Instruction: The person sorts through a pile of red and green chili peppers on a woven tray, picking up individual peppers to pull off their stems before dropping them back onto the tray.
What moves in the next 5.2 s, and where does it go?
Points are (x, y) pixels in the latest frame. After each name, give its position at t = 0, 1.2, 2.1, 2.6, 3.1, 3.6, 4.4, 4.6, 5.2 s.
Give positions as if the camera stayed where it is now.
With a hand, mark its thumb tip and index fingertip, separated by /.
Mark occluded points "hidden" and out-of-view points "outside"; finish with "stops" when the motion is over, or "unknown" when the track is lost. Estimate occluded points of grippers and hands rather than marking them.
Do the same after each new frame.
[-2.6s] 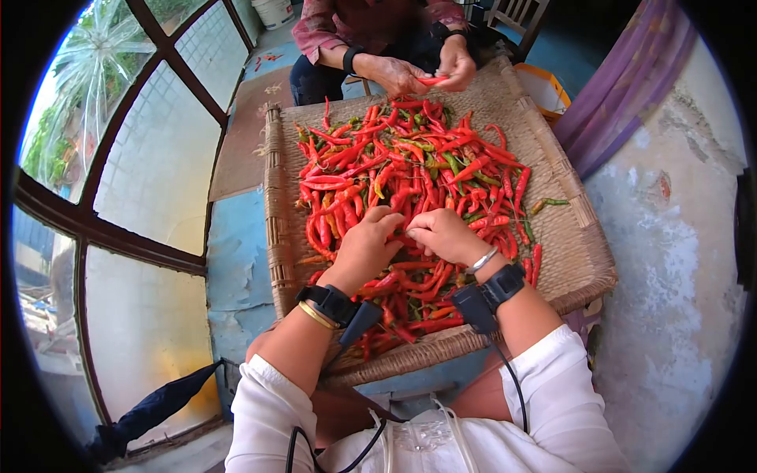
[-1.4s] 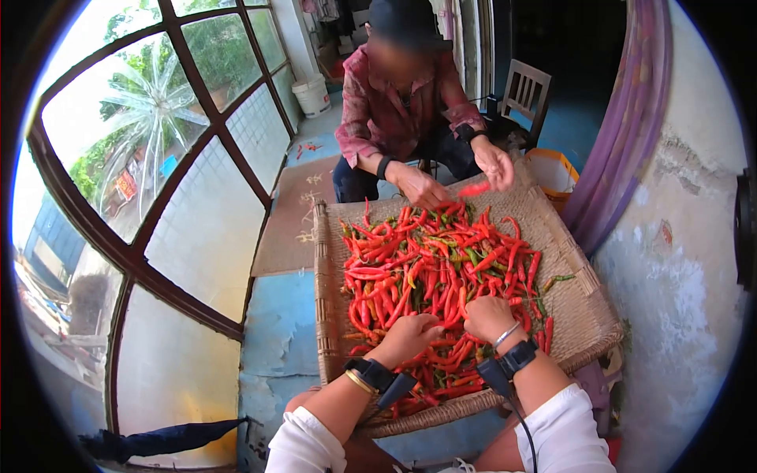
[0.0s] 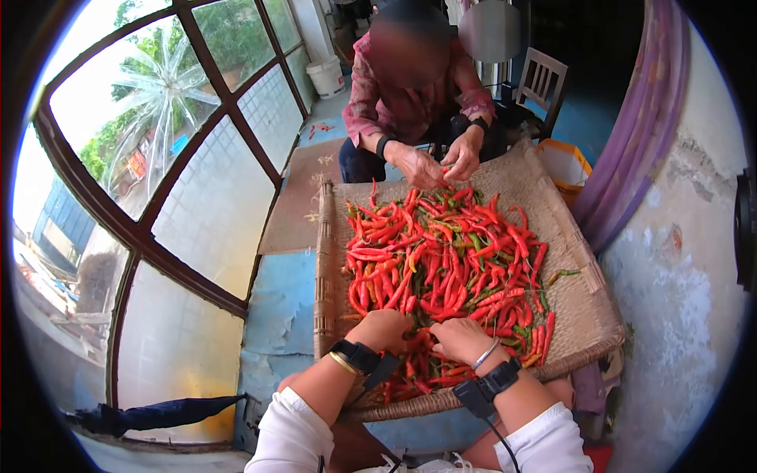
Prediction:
left hand: (407, 347)/(404, 332) (415, 293)/(416, 296) (432, 346)/(433, 335) (442, 328)/(439, 335) (412, 282)/(410, 276) (416, 307)/(405, 299) (424, 291)/(422, 302) (438, 311)/(437, 319) (430, 323)/(428, 311)
right hand: (435, 348)/(441, 336) (452, 284)/(451, 275) (447, 344)/(445, 335) (449, 291)/(445, 286) (447, 320)/(449, 303) (450, 326)/(451, 320) (474, 261)/(473, 253) (432, 295)/(428, 298) (465, 298)/(470, 286)

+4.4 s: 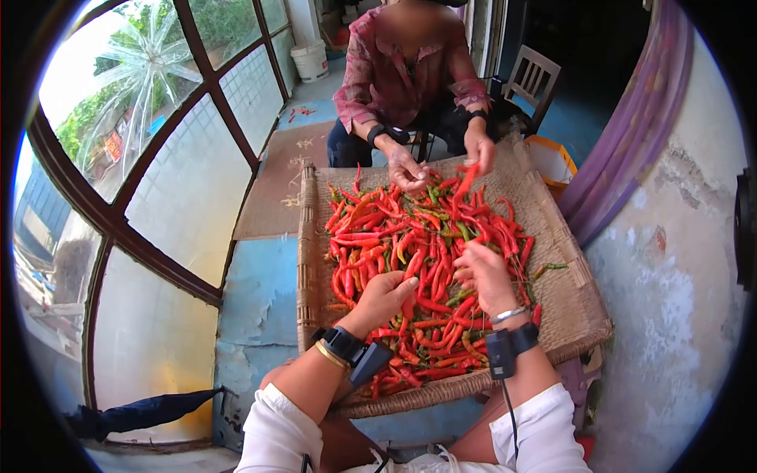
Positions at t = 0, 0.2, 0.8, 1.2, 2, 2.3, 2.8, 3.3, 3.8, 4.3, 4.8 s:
left hand: (416, 281)/(414, 293) (431, 302)/(430, 310) (420, 314)/(417, 302) (420, 329)/(422, 314) (437, 323)/(438, 313) (422, 321)/(424, 305) (436, 326)/(438, 311) (438, 317)/(438, 316) (424, 322)/(416, 316) (415, 322)/(414, 312) (428, 319)/(424, 311)
right hand: (468, 251)/(465, 244) (426, 285)/(421, 288) (455, 288)/(460, 277) (457, 314)/(460, 312) (503, 231)/(496, 218) (484, 274)/(494, 254) (480, 296)/(486, 291) (440, 289)/(440, 292) (493, 238)/(488, 234) (457, 308)/(451, 302) (438, 306)/(443, 302)

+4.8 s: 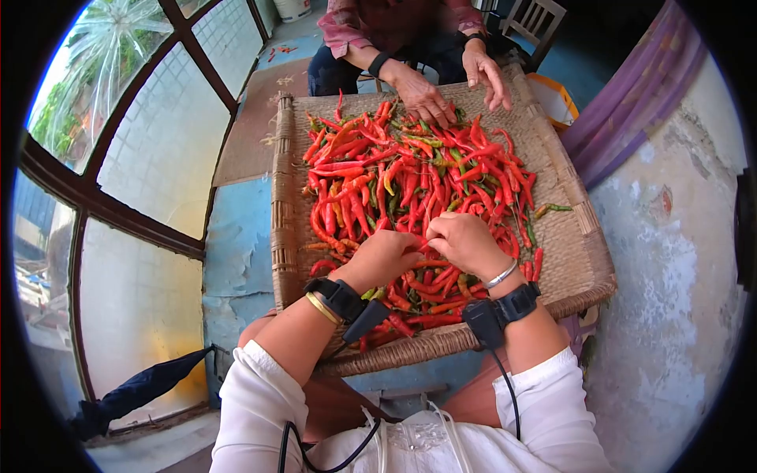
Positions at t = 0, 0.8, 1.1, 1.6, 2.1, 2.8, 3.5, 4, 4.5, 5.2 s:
long red chili pepper: (423, 248) (416, 243) (427, 237) (417, 173) hidden hidden hidden hidden hidden hidden
red chili pepper: hidden hidden hidden hidden hidden hidden hidden hidden (404, 221) (446, 207)
left hand: (421, 260)/(415, 250) (416, 244)/(419, 224) (419, 242)/(421, 229) (397, 199)/(404, 192) (358, 212)/(339, 180) (381, 235)/(382, 214) (360, 213)/(357, 186) (377, 224)/(368, 210) (384, 231)/(375, 219) (402, 240)/(402, 231)
right hand: (431, 243)/(437, 239) (425, 258)/(427, 244) (432, 233)/(429, 239) (474, 185)/(463, 181) (479, 214)/(487, 193) (476, 219)/(486, 205) (480, 176)/(491, 163) (452, 186)/(474, 163) (418, 223)/(422, 216) (462, 197)/(458, 197)

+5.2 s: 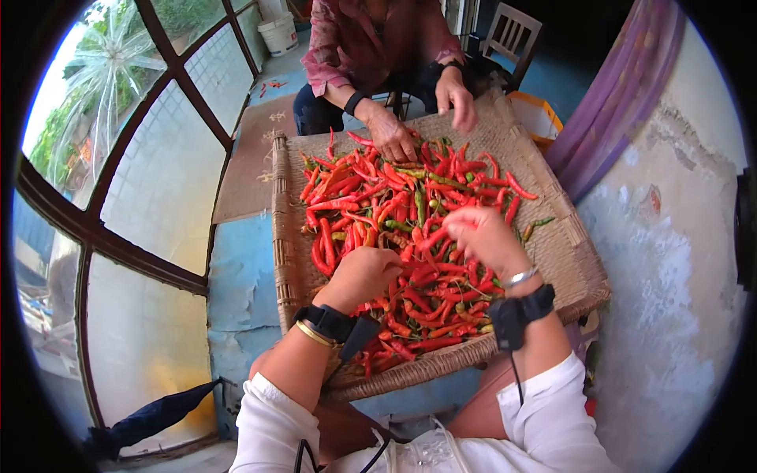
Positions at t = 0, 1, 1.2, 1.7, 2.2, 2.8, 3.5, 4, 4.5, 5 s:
plump red chili pepper: hidden hidden hidden hidden hidden hidden hidden hidden (417, 262) (444, 226)
left hand: (397, 271)/(396, 262) (397, 268)/(393, 261) (397, 268)/(394, 258) (412, 258)/(409, 244) (410, 277)/(407, 268) (412, 287)/(407, 274) (404, 279)/(400, 268) (394, 286)/(390, 272) (410, 276)/(407, 254) (417, 275)/(411, 274)
right hand: (449, 227)/(446, 227) (465, 192)/(459, 182) (419, 251)/(409, 237) (414, 246)/(418, 239) (441, 228)/(443, 217) (424, 276)/(425, 268) (452, 242)/(457, 223) (466, 240)/(469, 228) (422, 271)/(431, 266) (456, 204)/(452, 213)

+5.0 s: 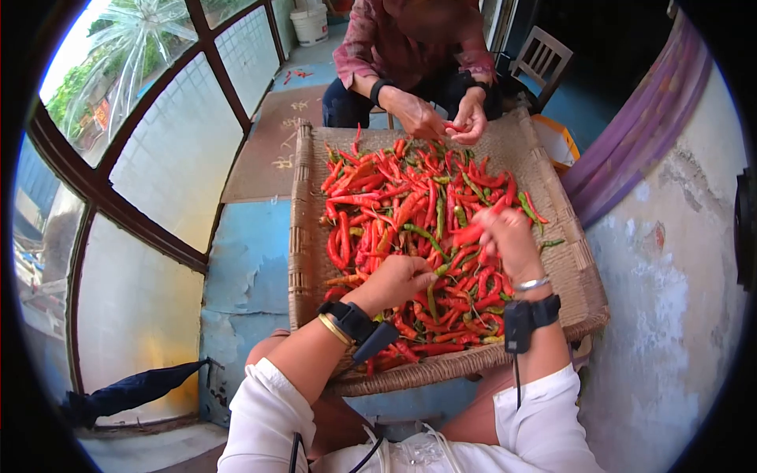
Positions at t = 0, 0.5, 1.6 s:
left hand: (434, 279)/(428, 277) (417, 245)/(423, 244) (432, 292)/(427, 281)
right hand: (482, 215)/(476, 223) (429, 258)/(419, 254) (443, 272)/(443, 267)

